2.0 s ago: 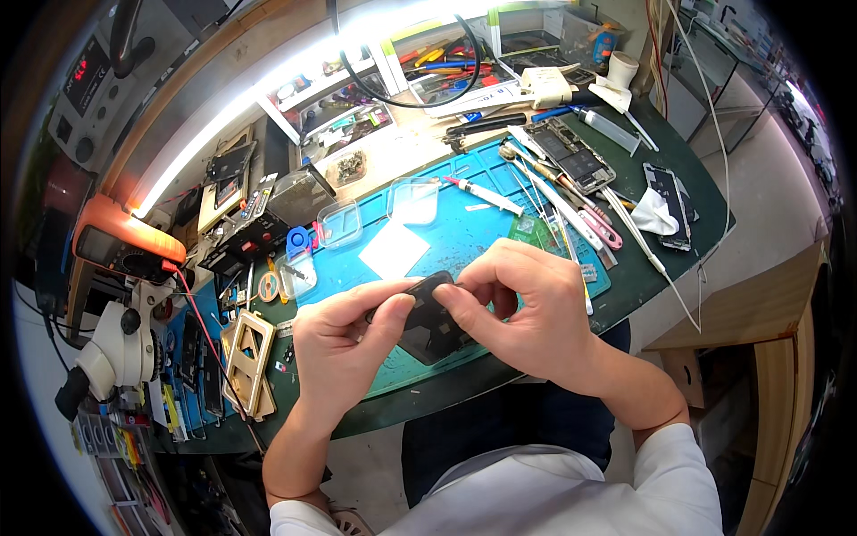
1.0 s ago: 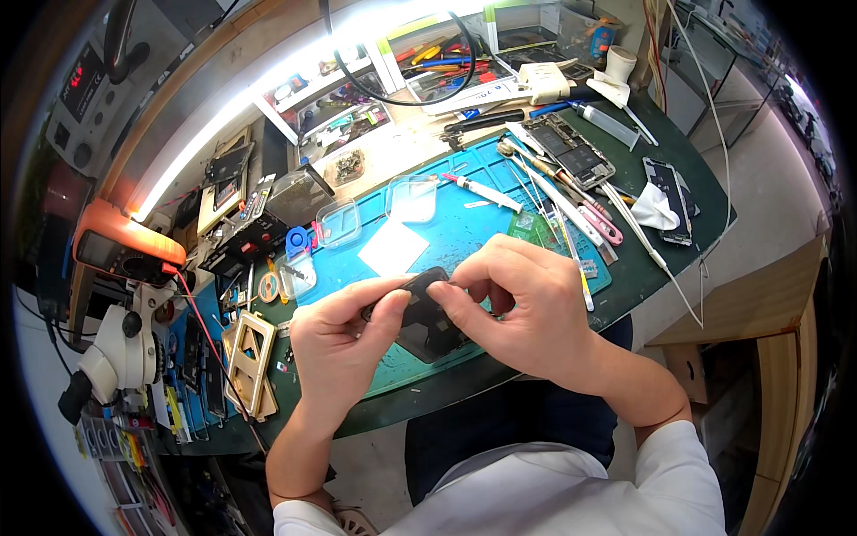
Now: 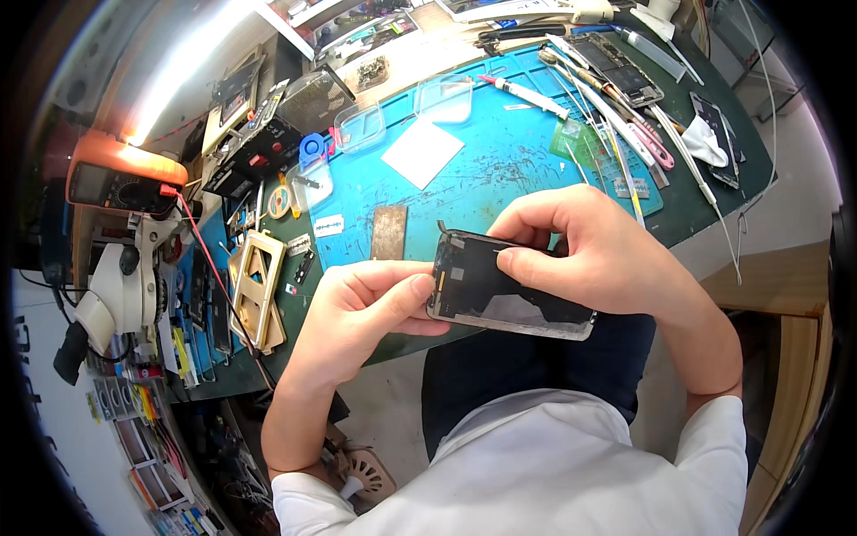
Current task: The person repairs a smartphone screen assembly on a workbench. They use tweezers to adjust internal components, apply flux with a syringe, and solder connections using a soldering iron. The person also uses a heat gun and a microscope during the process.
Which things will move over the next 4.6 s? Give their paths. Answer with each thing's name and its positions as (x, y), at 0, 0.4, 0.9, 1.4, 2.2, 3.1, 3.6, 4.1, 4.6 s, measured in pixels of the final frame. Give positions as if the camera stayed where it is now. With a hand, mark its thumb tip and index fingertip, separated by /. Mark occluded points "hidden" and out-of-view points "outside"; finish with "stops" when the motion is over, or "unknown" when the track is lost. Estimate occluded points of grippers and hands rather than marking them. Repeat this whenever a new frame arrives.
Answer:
black smartphone screen assembly: (509, 288) (509, 301) (484, 257) (495, 248) (513, 244) (499, 257) (502, 251) stops
left hand: (422, 277)/(444, 271) (428, 294)/(445, 282) (413, 297)/(420, 294) (442, 321)/(461, 293) (452, 342)/(421, 264) (454, 350)/(417, 281) (439, 340)/(419, 281) (442, 333)/(419, 274) (447, 337)/(441, 282)
right hand: (509, 262)/(498, 257) (510, 275)/(499, 268) (539, 214)/(535, 140) (523, 254)/(512, 221) (545, 249)/(528, 207) (533, 265)/(506, 211) (532, 272)/(517, 217) (533, 270)/(512, 216) (536, 247)/(515, 206)

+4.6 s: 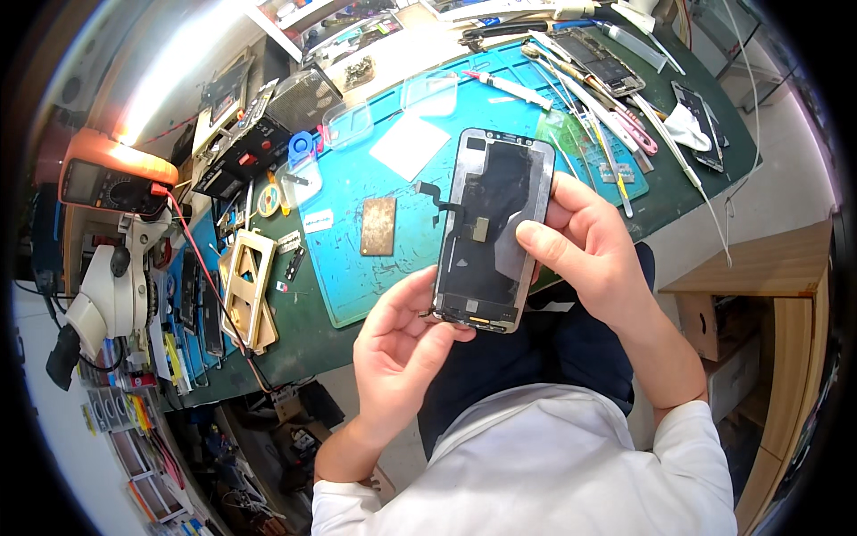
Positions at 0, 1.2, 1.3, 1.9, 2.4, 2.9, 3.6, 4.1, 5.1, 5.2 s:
black smartphone screen assembly: (493, 230) (512, 232) (503, 217) (473, 207) (484, 210) stops
left hand: (440, 325)/(432, 270) (418, 329)/(429, 308) (375, 291)/(383, 273) (444, 305)/(436, 278) (458, 315)/(441, 289) (441, 312)/(439, 285) (439, 327)/(449, 289) (441, 319)/(448, 289) (446, 311)/(444, 281) (445, 308)/(442, 279)
right hand: (526, 229)/(503, 191) (532, 224)/(554, 152) (522, 212)/(550, 137) (474, 270)/(442, 250) (489, 278)/(456, 260) (488, 281)/(454, 261) (485, 281)/(475, 264) (498, 290)/(479, 276) (492, 287)/(476, 272) (491, 285)/(472, 267)

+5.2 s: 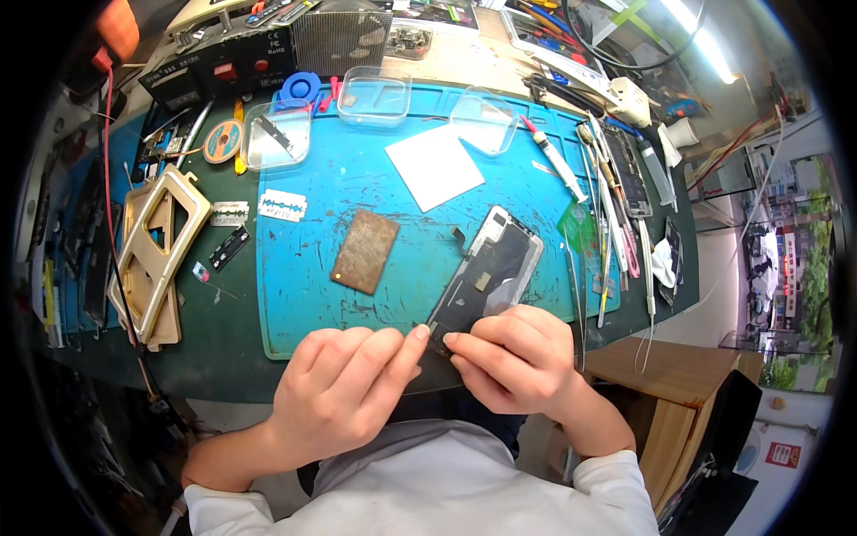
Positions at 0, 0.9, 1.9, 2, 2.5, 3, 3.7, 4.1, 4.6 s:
flux syringe with pink tip: (558, 163) (558, 163) (558, 163) (558, 163) (558, 163) (554, 161) (519, 351) (495, 349) (494, 345)
left hand: (408, 366)/(414, 334) (406, 367)/(416, 332) (404, 360)/(421, 328) (407, 359)/(421, 327) (407, 359)/(421, 327) (415, 375)/(420, 331) (416, 379)/(421, 337) (428, 383)/(425, 337) unknown
right hand: (461, 353)/(457, 336) (455, 342)/(449, 322) (461, 340)/(451, 327) (464, 336)/(455, 326) (453, 329)/(458, 323) (555, 167)/(570, 166) (544, 325)/(531, 306) (529, 318)/(502, 304) (525, 319)/(503, 302)

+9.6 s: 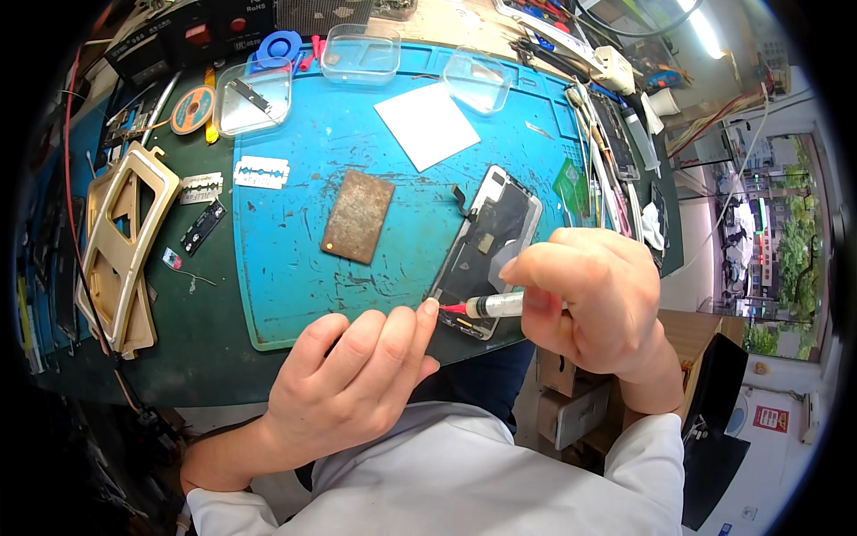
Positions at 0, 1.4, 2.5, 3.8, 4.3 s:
flux syringe with pink tip: (508, 304) (618, 171) (580, 183) stops
left hand: (426, 355)/(418, 309) (421, 353)/(414, 308) (413, 351)/(422, 307) (408, 343)/(418, 297) (423, 359)/(415, 311)
right hand: (527, 282)/(507, 259) (631, 196)/(629, 171) unknown

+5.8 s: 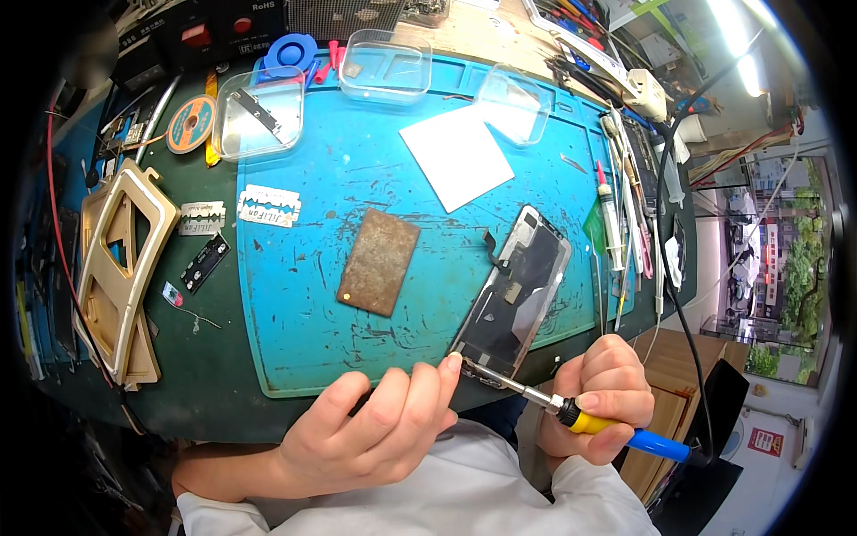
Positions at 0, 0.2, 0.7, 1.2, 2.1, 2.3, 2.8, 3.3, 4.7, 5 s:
yellow and blue soldering iron: hidden (587, 421) (591, 420) (591, 419) (590, 420) (594, 418) (596, 416) (584, 418) (613, 411) (614, 406)

